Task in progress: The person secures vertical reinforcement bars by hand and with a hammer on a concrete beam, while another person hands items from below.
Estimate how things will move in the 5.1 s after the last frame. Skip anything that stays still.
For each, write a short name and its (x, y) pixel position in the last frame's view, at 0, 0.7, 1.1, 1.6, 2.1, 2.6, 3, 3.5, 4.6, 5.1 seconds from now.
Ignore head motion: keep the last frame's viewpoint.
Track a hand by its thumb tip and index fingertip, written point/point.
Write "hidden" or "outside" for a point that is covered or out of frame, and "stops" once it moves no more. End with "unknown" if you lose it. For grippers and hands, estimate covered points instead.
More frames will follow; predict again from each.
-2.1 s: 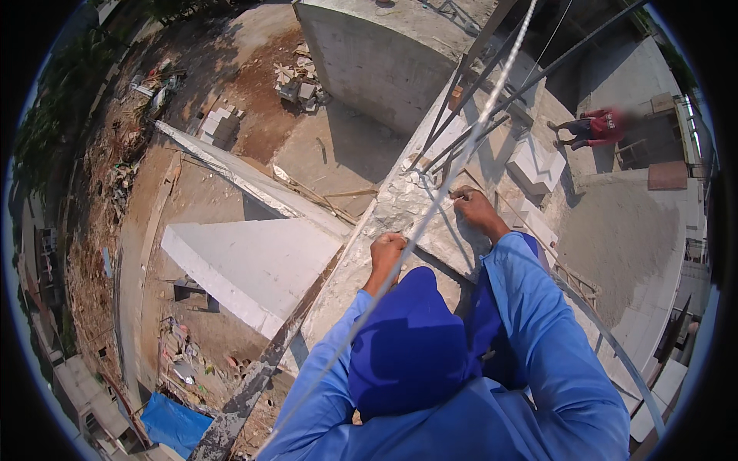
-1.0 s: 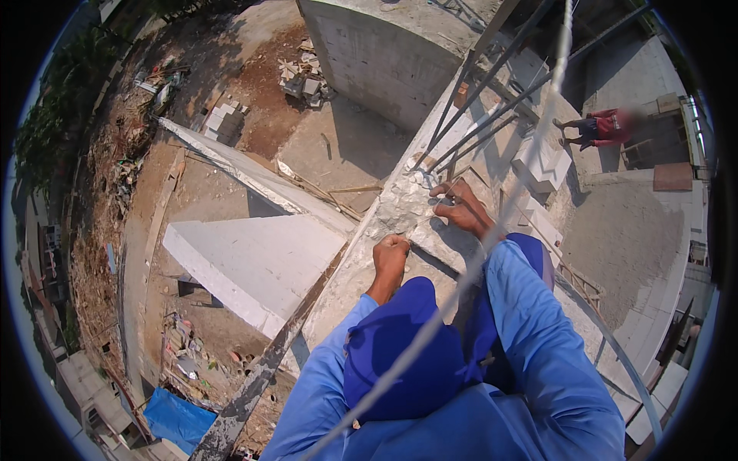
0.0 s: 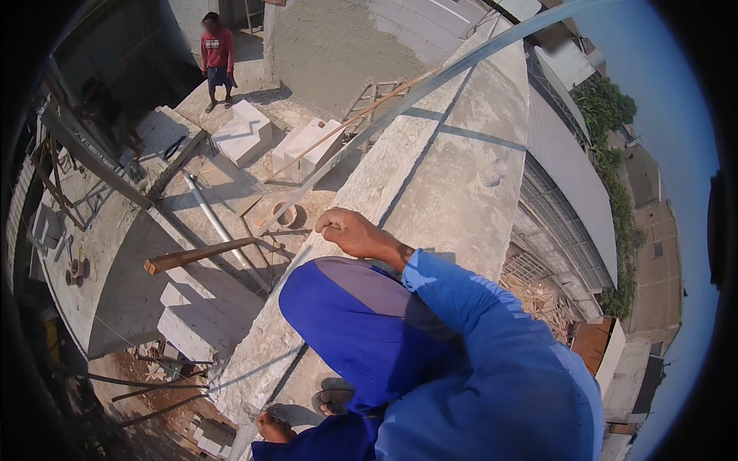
thin white string line: hidden hidden (120, 315) (69, 287) (127, 336) (143, 347) (146, 336) (150, 327) (149, 336) (134, 328)
right hand: (331, 237)/(327, 235) (358, 121)/(337, 102) (374, 188)/(375, 186) (350, 188)/(350, 186) (291, 233)/(291, 229) (263, 265)/(267, 263) (291, 269)/(294, 263) (271, 251)/(275, 248) (262, 239)/(263, 231) (262, 247)/(262, 240)

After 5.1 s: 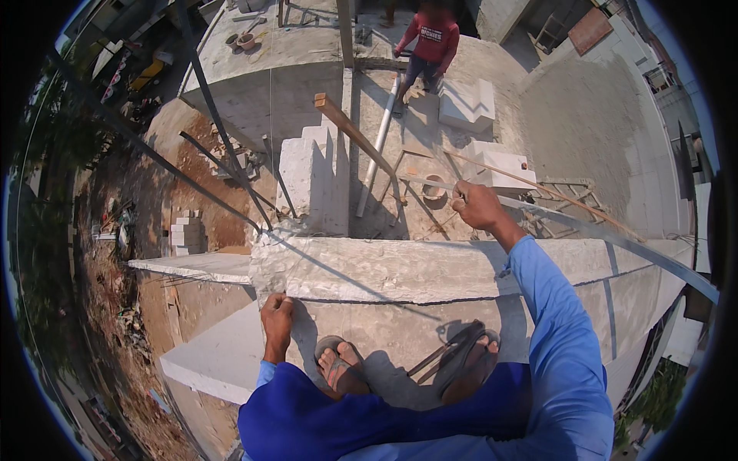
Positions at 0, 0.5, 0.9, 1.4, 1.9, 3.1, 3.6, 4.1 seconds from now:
thin white string line: (271, 115) (264, 114) (273, 120) (292, 103) (286, 59) outside hidden hidden
right hand: (455, 202)/(459, 198) (446, 218)/(448, 216) (452, 221)/(450, 221) (457, 208)/(452, 206) (314, 256)/(312, 246) (303, 267)/(302, 264) (380, 322)/(383, 317) (314, 259)/(317, 252)

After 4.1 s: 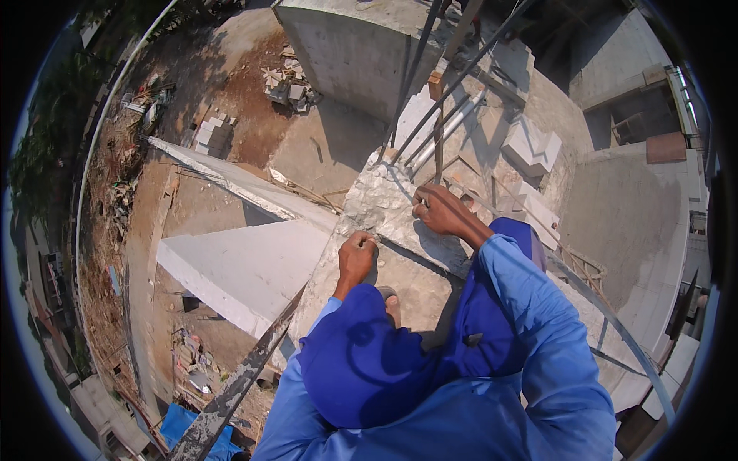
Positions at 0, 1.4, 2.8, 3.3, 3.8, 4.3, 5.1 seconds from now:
right hand: (418, 211)/(421, 206) (396, 198)/(402, 192) (424, 193)/(411, 181) (425, 196)/(413, 183) (424, 198)/(413, 186) (421, 199)/(410, 186) (425, 190)/(415, 181)

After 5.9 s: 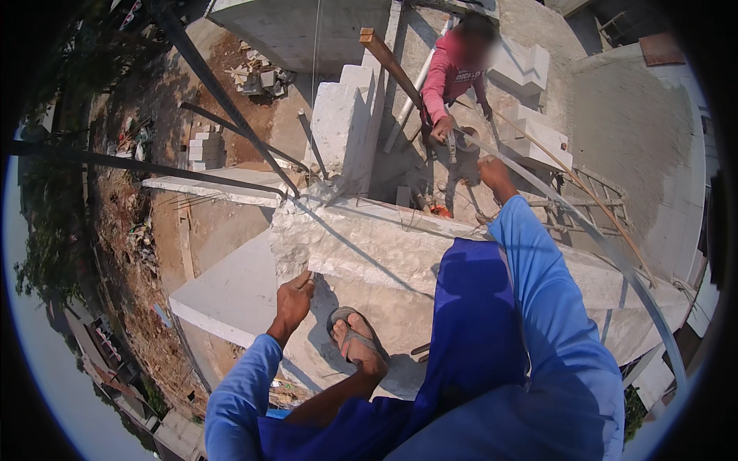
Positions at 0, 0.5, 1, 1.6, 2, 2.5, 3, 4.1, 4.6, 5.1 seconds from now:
claw hammer with green and black handle: hidden (473, 188) (483, 193) (574, 151) (442, 256) (325, 269) (323, 265) (327, 266) (312, 271) (308, 288)
steel nail: (306, 284) (302, 295) (303, 294) (311, 269) (313, 296) (329, 315) hidden hidden hidden hidden
thin white string line: (316, 58) (270, 106) (280, 109) (263, 67) outside (356, 30) (332, 55) (318, 43) (327, 25) (344, 48)
left hand: (312, 284)/(311, 271) (311, 291)/(310, 296) (313, 289)/(312, 294) (310, 275)/(311, 262) (316, 296)/(321, 288) (339, 320)/(348, 314) (312, 305)/(309, 292) (295, 282)/(292, 275) (295, 270)/(293, 262) (292, 288)/(292, 288)
right hand: (478, 165)/(477, 168) (449, 171)/(452, 181) (462, 185)/(465, 188) (572, 153)/(560, 137) (441, 278)/(413, 224) (334, 303)/(315, 277) (330, 296)/(311, 275) (317, 262)/(309, 271) (311, 275)/(307, 280) (308, 274)/(311, 282)

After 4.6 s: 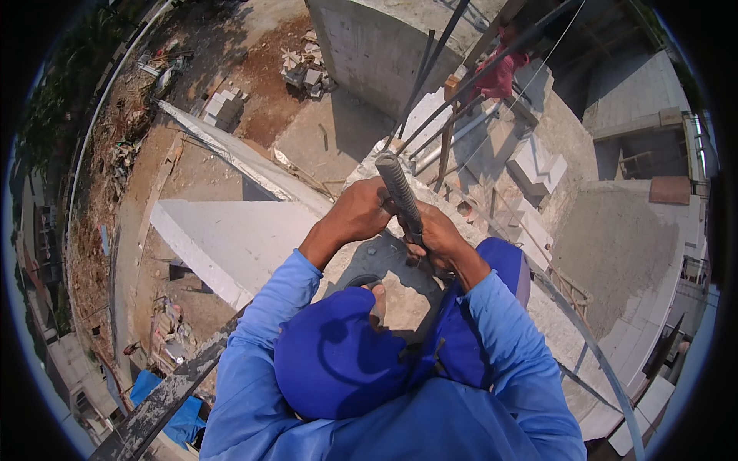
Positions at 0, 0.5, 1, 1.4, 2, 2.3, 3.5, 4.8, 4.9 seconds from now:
claw hammer with green and black handle: (406, 210) (380, 230) (322, 227) (362, 199) (366, 199) (366, 198) (345, 239) (360, 226) (361, 227)
steel nail: hidden hidden (354, 221) (389, 217) (383, 211) (385, 208) (399, 200) stops
thin white string line: (536, 71) (525, 84) (531, 68) (528, 66) (530, 36) (533, 30) (534, 49) hidden hidden
left hand: (391, 202)/(396, 194) (369, 222)/(369, 222) (350, 237)/(347, 240) (373, 213)/(364, 215) (378, 212)/(369, 212) (378, 211)/(370, 211) (349, 252)/(349, 249) (356, 242)/(345, 245) (358, 241)/(347, 244)
right hand: (403, 213)/(395, 217) (386, 217)/(381, 227) (383, 218)/(382, 217) (379, 223)/(377, 218) (381, 216)/(379, 211) (380, 214)/(380, 211) (394, 205)/(392, 199) stops

